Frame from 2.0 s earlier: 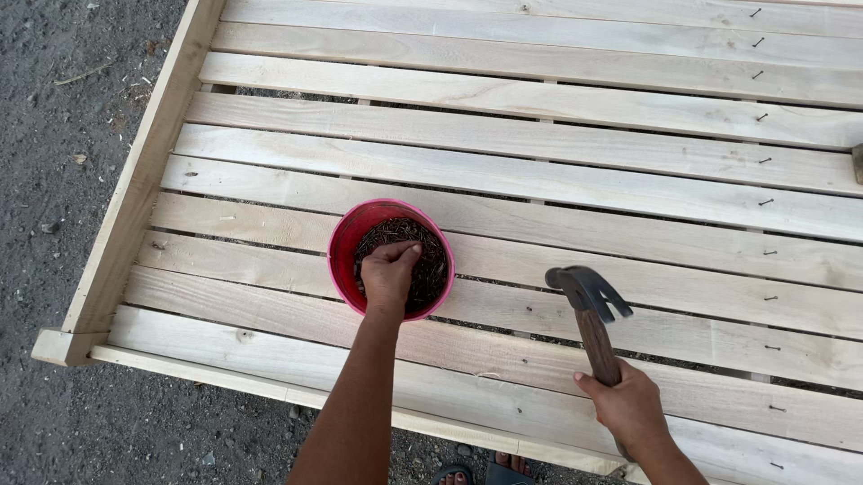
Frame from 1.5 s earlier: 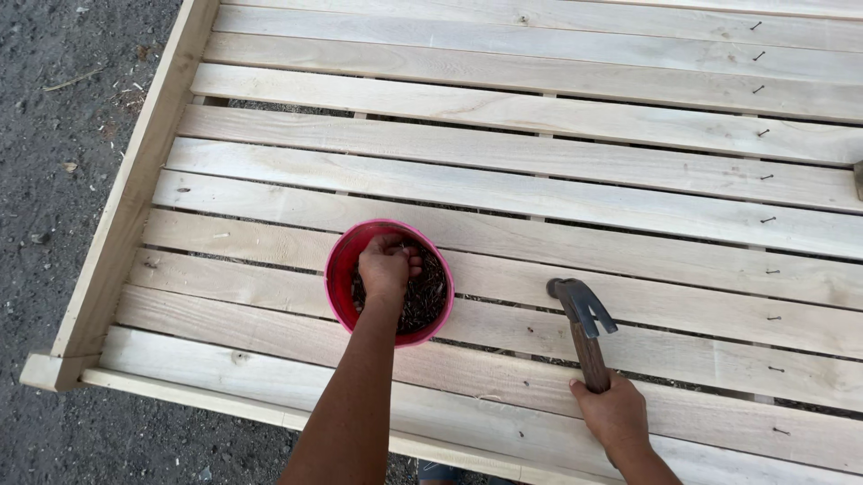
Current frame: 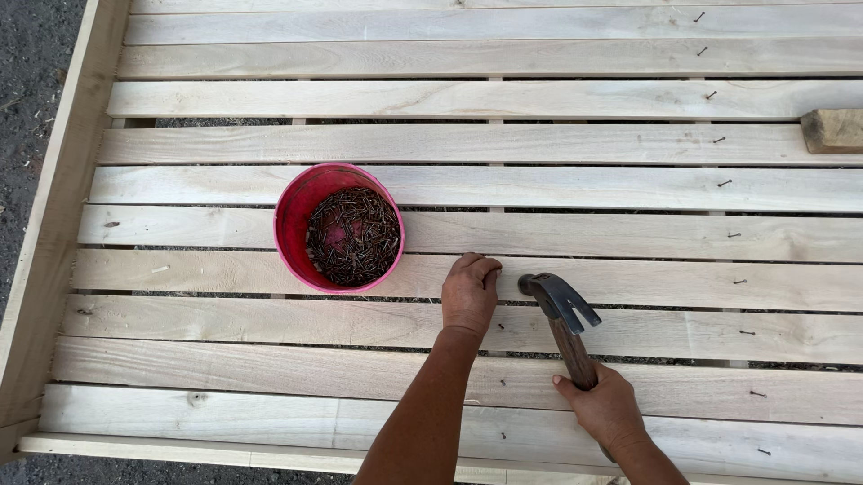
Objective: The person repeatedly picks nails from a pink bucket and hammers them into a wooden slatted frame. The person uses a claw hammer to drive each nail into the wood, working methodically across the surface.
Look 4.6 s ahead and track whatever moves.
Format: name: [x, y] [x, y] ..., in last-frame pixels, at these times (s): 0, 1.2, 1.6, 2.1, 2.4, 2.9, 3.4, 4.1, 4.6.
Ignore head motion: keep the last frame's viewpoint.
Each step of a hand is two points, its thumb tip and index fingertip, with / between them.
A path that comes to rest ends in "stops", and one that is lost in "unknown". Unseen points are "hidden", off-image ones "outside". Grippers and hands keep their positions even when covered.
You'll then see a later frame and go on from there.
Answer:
claw hammer: [566, 333] [556, 316] [553, 321] [560, 308] [555, 309] [573, 293] [577, 296] [581, 305] [572, 301]
small nail: hidden hidden hidden hidden hidden hidden hidden [396, 231] [379, 227]
left hand: [496, 269]/[498, 266] [483, 255]/[486, 254] [396, 235]/[388, 216] [385, 243]/[391, 227] [391, 234]/[397, 225] [384, 215]/[391, 209] [388, 231]/[385, 216] [397, 233]/[399, 229] [379, 228]/[376, 226]
right hand: [553, 379]/[570, 395] [537, 360]/[552, 363] [537, 371]/[554, 388] [546, 356]/[560, 372] [538, 358]/[553, 372] [552, 335]/[565, 353] [556, 337]/[570, 361] [557, 345]/[573, 369] [551, 346]/[567, 369]

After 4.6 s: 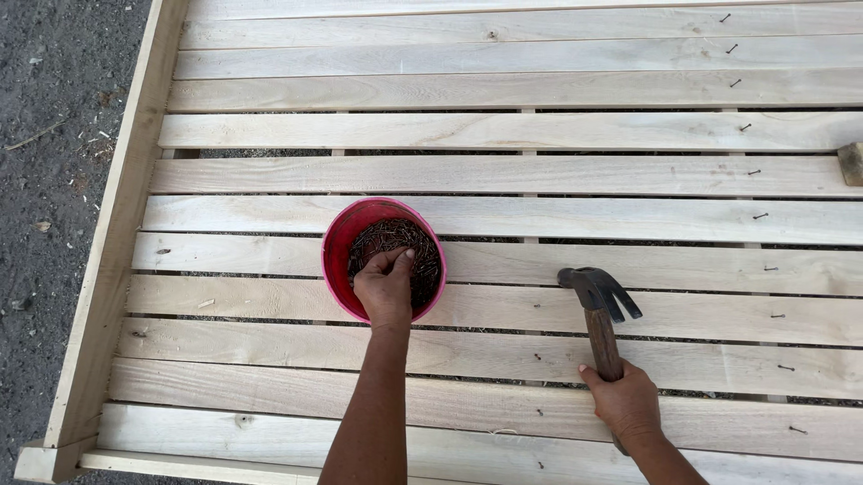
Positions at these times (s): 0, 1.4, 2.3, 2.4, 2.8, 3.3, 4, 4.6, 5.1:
claw hammer: [599, 323] [594, 334] [589, 316] [586, 312] [589, 302] [616, 302] [588, 297] stops
small nail: [410, 251] [531, 258] stops
left hand: [410, 251]/[406, 248] [525, 261]/[525, 260] [530, 268]/[530, 266] [530, 269]/[529, 266] [507, 269]/[510, 268] [505, 271]/[509, 268] [444, 231]/[441, 220] [415, 244]/[413, 240] [397, 240]/[401, 240]
right hand: [578, 367]/[594, 391] [579, 380]/[595, 399] [567, 361]/[586, 384] [563, 353]/[583, 377] [565, 347]/[582, 367] [577, 334]/[591, 356] [572, 342]/[586, 358] [574, 331]/[591, 350] [574, 334]/[592, 356]

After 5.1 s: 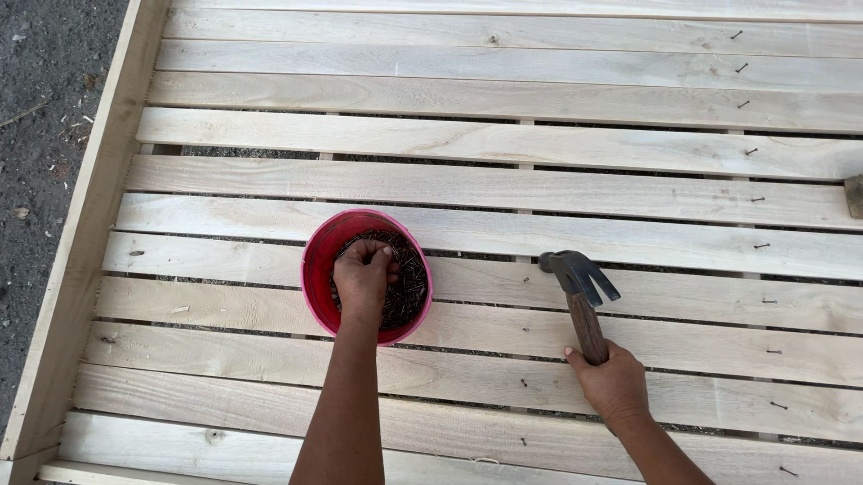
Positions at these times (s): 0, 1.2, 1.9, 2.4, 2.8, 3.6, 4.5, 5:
claw hammer: [581, 309] [576, 316] [578, 313] [578, 313] [579, 315] [575, 304] [561, 282] [570, 270]
small nail: hidden hidden hidden [379, 252] [463, 219] [522, 237] [520, 236] [528, 233]
left hand: [386, 248]/[390, 247] [385, 234]/[382, 224] [391, 261]/[391, 260] [378, 253]/[378, 245] [459, 227]/[462, 221] [517, 239]/[519, 238] [514, 243]/[519, 240] [386, 237]/[385, 232]
right hand: [563, 351]/[581, 374] [558, 354]/[573, 371] [562, 352]/[575, 372] [561, 351]/[576, 371] [560, 348]/[574, 362] [559, 344]/[572, 361] [544, 326]/[561, 346] [547, 313]/[563, 332]

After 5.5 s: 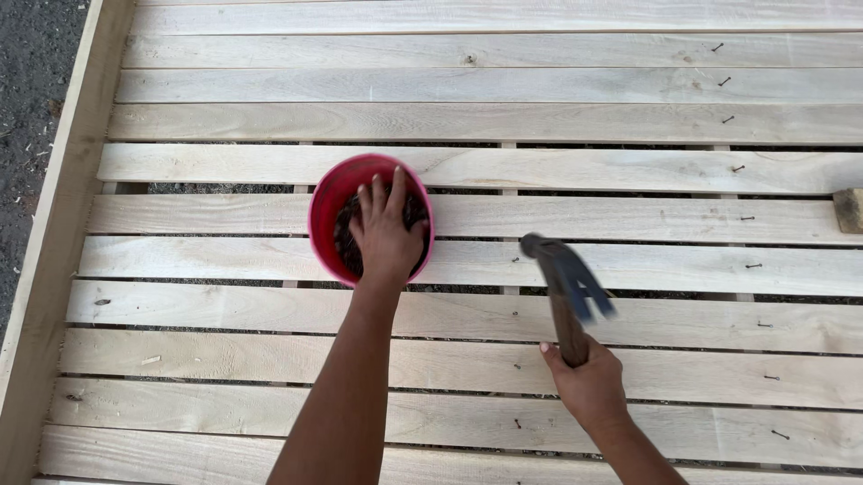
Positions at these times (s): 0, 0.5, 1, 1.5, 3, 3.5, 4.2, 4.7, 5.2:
claw hammer: [565, 304] [556, 299] [572, 288] [571, 289] [563, 296] stops
pink bucket of nails: [371, 222] [378, 206] stops
small nail: hidden hidden hidden hidden hidden hidden [416, 226] [491, 197] [505, 228]
left hand: [419, 225]/[398, 172] [420, 216]/[420, 198] [426, 216]/[428, 209] [413, 216]/[419, 212] [396, 231]/[391, 215] [418, 226]/[418, 224] [412, 229]/[415, 219] [487, 201]/[490, 194] [503, 227]/[504, 225]
right hand: [540, 342]/[554, 360] [542, 344]/[557, 360] [554, 330]/[563, 349] [554, 330]/[563, 351] [547, 338]/[558, 358] stops

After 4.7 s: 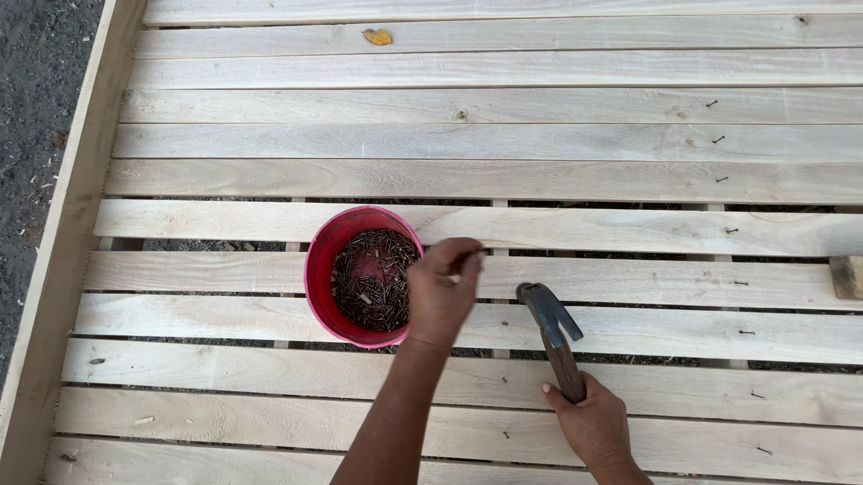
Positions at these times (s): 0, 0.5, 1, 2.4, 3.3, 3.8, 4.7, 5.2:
claw hammer: [557, 345] [558, 342] [559, 338] [548, 298] [565, 290] [567, 294] stops
pink bucket of nails: [368, 276] [368, 276] [368, 276] [368, 276] [363, 254] [347, 212] stops
small nail: [483, 253] [500, 272] stops
left hand: [480, 253]/[482, 247] [498, 269]/[499, 267] [502, 272]/[503, 270] [480, 277]/[486, 273] [399, 233]/[372, 203] [394, 221]/[393, 207] [382, 235]/[383, 230] [370, 218]/[373, 216]
right hand: [544, 386]/[559, 396] [546, 385]/[558, 398] [542, 382]/[560, 402] [536, 347]/[554, 364] [545, 331]/[562, 356] [547, 333]/[564, 362] stops

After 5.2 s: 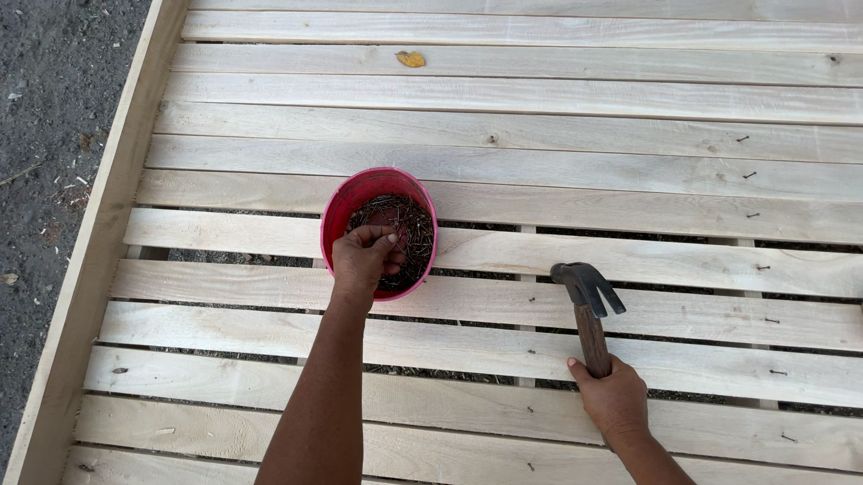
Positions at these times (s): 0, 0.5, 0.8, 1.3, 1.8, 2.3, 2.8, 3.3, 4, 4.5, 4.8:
claw hammer: [588, 321] [585, 325] [582, 329] [577, 334] [577, 335] [579, 339] [576, 338] [576, 337] [562, 298] [565, 297] [587, 293]
small nail: [395, 237] [408, 233] [496, 245] [521, 270] [507, 248] [522, 253] stops
left hand: [392, 235]/[394, 233] [404, 231]/[407, 223] [491, 244]/[493, 224] [506, 276]/[519, 259] [510, 247]/[508, 253] [523, 251]/[521, 251] [523, 254]/[520, 253] [524, 256]/[523, 253] [521, 260]/[522, 255] [498, 257]/[503, 257] [498, 259]/[503, 258]
right hand: [568, 361]/[583, 389] [565, 364]/[580, 393] [563, 368]/[578, 396] [558, 373]/[573, 399] [558, 373]/[575, 402] [558, 377]/[575, 405] [557, 378]/[573, 404] [557, 376]/[573, 404] [548, 345]/[566, 365] [553, 343]/[569, 356] [553, 331]/[567, 347]

